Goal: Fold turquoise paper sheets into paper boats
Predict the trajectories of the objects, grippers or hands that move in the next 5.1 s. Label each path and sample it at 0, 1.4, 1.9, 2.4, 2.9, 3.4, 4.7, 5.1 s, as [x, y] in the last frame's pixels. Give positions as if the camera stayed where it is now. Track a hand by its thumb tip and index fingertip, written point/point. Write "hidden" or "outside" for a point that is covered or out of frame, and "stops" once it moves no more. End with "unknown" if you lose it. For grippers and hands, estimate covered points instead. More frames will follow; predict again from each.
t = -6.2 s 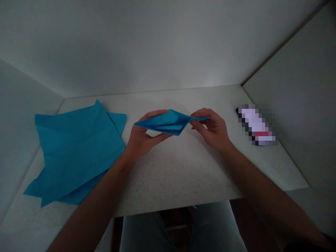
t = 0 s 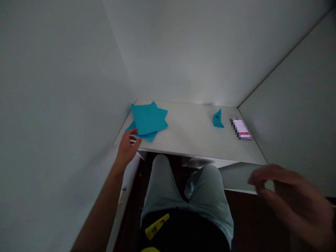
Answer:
turquoise paper sheet: [149, 118] [170, 121] [194, 144] [194, 137] [192, 136] [191, 143] [187, 123] [186, 123]
left hand: [139, 137]/[136, 129] [157, 135]/[157, 134] [176, 161]/[177, 160] [174, 142]/[173, 142] [188, 148]/[190, 142] [187, 160]/[187, 143] [185, 124]/[183, 116] [183, 123]/[179, 114]
right hand: [246, 184]/[248, 179] [214, 188]/[213, 187] [211, 161]/[206, 154] [207, 141]/[206, 141] [200, 145]/[197, 141] [197, 163]/[195, 151] [194, 119]/[195, 114] [194, 121]/[194, 114]

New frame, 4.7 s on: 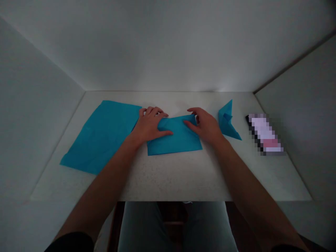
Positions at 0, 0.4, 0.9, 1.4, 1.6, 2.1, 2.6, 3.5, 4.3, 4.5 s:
turquoise paper sheet: [174, 135] [172, 133] [170, 135] [172, 127] [173, 128] stops
left hand: [171, 132]/[167, 117] [168, 130]/[161, 114] [167, 126]/[163, 110] [161, 113]/[160, 116] [167, 120]/[169, 121] [167, 129]/[173, 121] [168, 129]/[171, 127] [161, 126]/[159, 126] [164, 130]/[158, 122] [164, 130]/[160, 119]
right hand: [186, 121]/[187, 111] [186, 125]/[185, 113] [177, 135]/[174, 130] [181, 128]/[178, 122] [182, 127]/[178, 122] [181, 127]/[178, 123] [181, 129]/[178, 126] [188, 126]/[185, 124] [184, 132]/[188, 123] [184, 132]/[188, 123]

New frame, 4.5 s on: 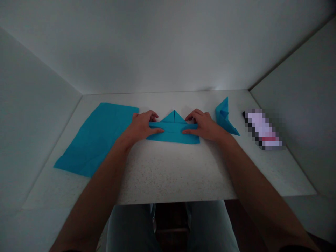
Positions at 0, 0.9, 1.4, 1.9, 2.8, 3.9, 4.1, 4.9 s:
turquoise paper sheet: [174, 129] [176, 124] [174, 129] [174, 132] [174, 137] [174, 139] [174, 139] [175, 110]
left hand: [162, 130]/[157, 119] [157, 123]/[161, 122] [162, 126]/[158, 124] [162, 130]/[159, 120] [163, 132]/[163, 129] [162, 134]/[160, 126] [168, 136]/[166, 129] [163, 115]/[163, 117]
right hand: [182, 131]/[185, 122] [191, 125]/[186, 124] [183, 129]/[182, 115] [184, 133]/[185, 118] [183, 133]/[180, 127] [187, 131]/[188, 128] [186, 132]/[187, 128] [193, 115]/[192, 115]

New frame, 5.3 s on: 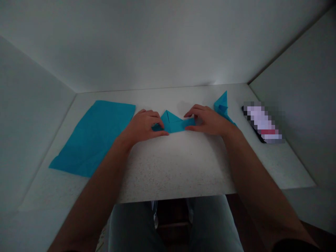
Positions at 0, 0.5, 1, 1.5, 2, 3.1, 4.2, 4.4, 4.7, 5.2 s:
turquoise paper sheet: [171, 122] [170, 122] [171, 121] [171, 125] [172, 125] [169, 125] [173, 117] [174, 115] [179, 113] [184, 111]
left hand: [168, 132]/[163, 128] [167, 130]/[163, 111] [158, 126]/[165, 120] [167, 142]/[169, 128] [166, 137]/[167, 128] [149, 128]/[153, 123] [149, 122]/[153, 120] [151, 125]/[155, 122] [159, 126]/[162, 124] [163, 131]/[167, 127]
right hand: [185, 130]/[185, 121] [185, 128]/[184, 119] [190, 122]/[187, 120] [190, 124]/[187, 124] [186, 122]/[186, 121] [182, 127]/[187, 121] [173, 131]/[166, 126] [173, 134]/[172, 129] [174, 130]/[171, 123] [169, 129]/[170, 127]

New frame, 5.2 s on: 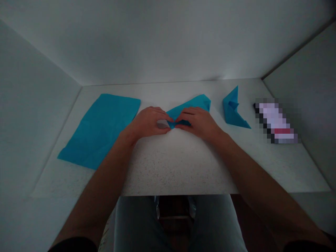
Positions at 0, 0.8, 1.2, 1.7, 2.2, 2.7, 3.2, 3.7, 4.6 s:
turquoise paper sheet: [191, 107] [191, 106] [192, 112] [183, 111] [181, 117] [181, 118] [182, 122] [183, 124] [182, 128]
left hand: [168, 128]/[173, 123] [172, 121]/[172, 120] [172, 120]/[172, 117] [160, 111]/[159, 107] [161, 114]/[162, 111] [161, 115]/[158, 105] [162, 117]/[160, 113] [159, 120]/[162, 119] [162, 123]/[160, 118]
right hand: [175, 125]/[175, 123] [177, 123]/[176, 123] [206, 101]/[202, 97] [206, 105]/[200, 100] [200, 115]/[199, 115] [197, 115]/[198, 104] [198, 116]/[201, 112] [204, 118]/[200, 116] [200, 122]/[202, 118]

